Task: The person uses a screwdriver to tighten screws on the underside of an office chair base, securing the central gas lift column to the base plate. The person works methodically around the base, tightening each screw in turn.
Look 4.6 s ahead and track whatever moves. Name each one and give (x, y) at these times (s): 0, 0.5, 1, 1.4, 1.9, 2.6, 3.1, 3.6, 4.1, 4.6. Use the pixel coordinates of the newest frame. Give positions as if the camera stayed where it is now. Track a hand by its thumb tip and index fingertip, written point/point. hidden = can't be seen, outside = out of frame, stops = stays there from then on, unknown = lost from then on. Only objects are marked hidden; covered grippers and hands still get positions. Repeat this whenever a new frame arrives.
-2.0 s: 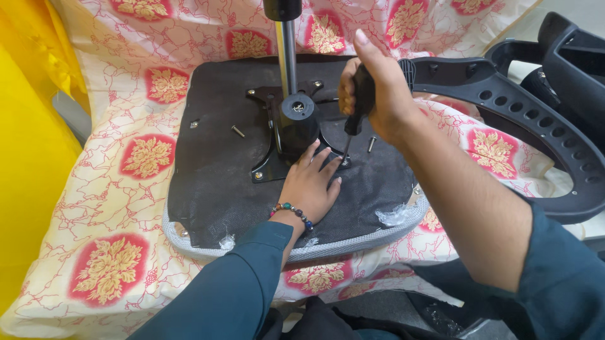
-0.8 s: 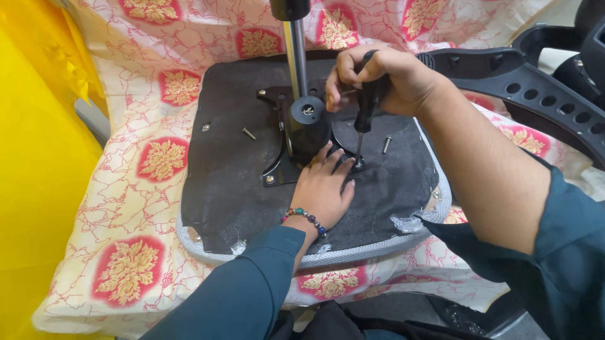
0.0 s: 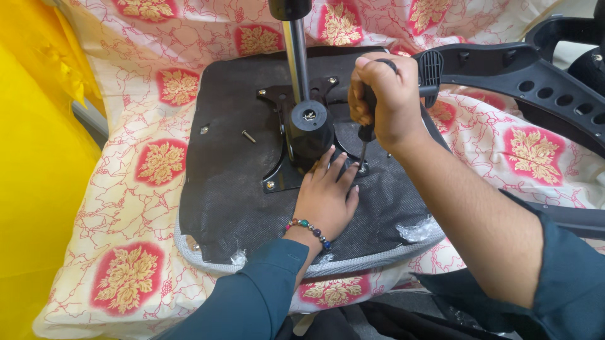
black-handled screwdriver: (367, 118) (377, 118) (374, 118) (378, 114) (360, 116) (373, 119) (388, 160) (370, 159) (288, 178) (266, 193)
office chair seat with gas lift column: (308, 161) (308, 161) (308, 161) (308, 161) (308, 161) (308, 161) (308, 161) (310, 158) (287, 161) (278, 157)
left hand: (355, 189)/(355, 164) (355, 189)/(355, 166) (356, 190)/(354, 167) (355, 190)/(353, 167) (355, 188)/(353, 165) (354, 188)/(353, 165) (354, 187)/(354, 163) (307, 194)/(316, 181) (278, 193)/(262, 159) (275, 190)/(263, 161)
right hand: (364, 63)/(363, 94) (375, 56)/(371, 85) (375, 85)/(351, 106) (386, 44)/(381, 87) (358, 50)/(359, 91) (377, 51)/(375, 93) (380, 133)/(377, 157) (383, 117)/(381, 140) (302, 132)/(310, 163) (277, 149)/(283, 175)

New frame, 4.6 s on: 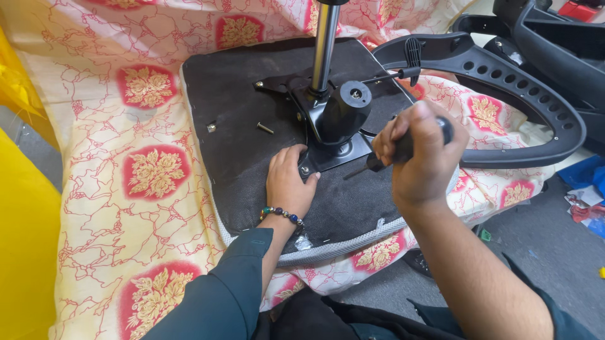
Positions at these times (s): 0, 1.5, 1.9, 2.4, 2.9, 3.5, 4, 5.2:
black-handled screwdriver: (392, 155) (374, 177) (373, 177) (374, 177) (374, 177) (375, 177) (370, 150) (323, 124)
left hand: (318, 174)/(303, 147) (374, 112)/(354, 85) (368, 126)/(355, 88) (371, 125)/(356, 87) (375, 119)/(354, 85) (349, 142)/(317, 86) (322, 177)/(299, 134) (318, 173)/(301, 155)
right hand: (418, 109)/(404, 137) (337, 198)/(354, 189) (337, 200)/(353, 192) (338, 200)/(354, 190) (338, 199)/(355, 190) (338, 202)/(355, 186) (353, 150)/(364, 132) (321, 84)/(320, 101)

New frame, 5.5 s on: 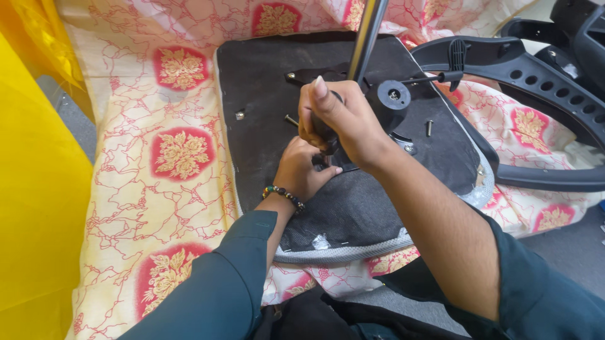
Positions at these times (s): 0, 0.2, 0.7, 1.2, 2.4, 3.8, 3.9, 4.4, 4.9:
black-handled screwdriver: (326, 127) (328, 127) (332, 113) (337, 112) (323, 116) (351, 112) (356, 119) (345, 108) (347, 113)
right hand: (318, 82)/(314, 127) (319, 94)/(321, 133) (325, 57)/(319, 81) (331, 67)/(319, 87) (312, 73)/(304, 81) (331, 96)/(338, 86) (351, 101)/(337, 95) (331, 89)/(332, 83) (348, 87)/(333, 79)

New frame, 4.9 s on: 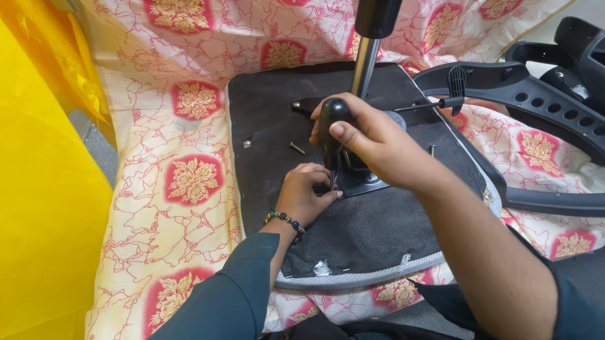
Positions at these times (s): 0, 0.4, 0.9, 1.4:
black-handled screwdriver: (333, 144) (361, 133) (430, 187) (393, 197)
left hand: (338, 195)/(327, 190) (337, 193)/(330, 188) (345, 185)/(332, 184) (355, 190)/(345, 180)
right hand: (330, 120)/(319, 112) (346, 104)/(379, 106) (483, 164)/(475, 168) (427, 183)/(442, 178)

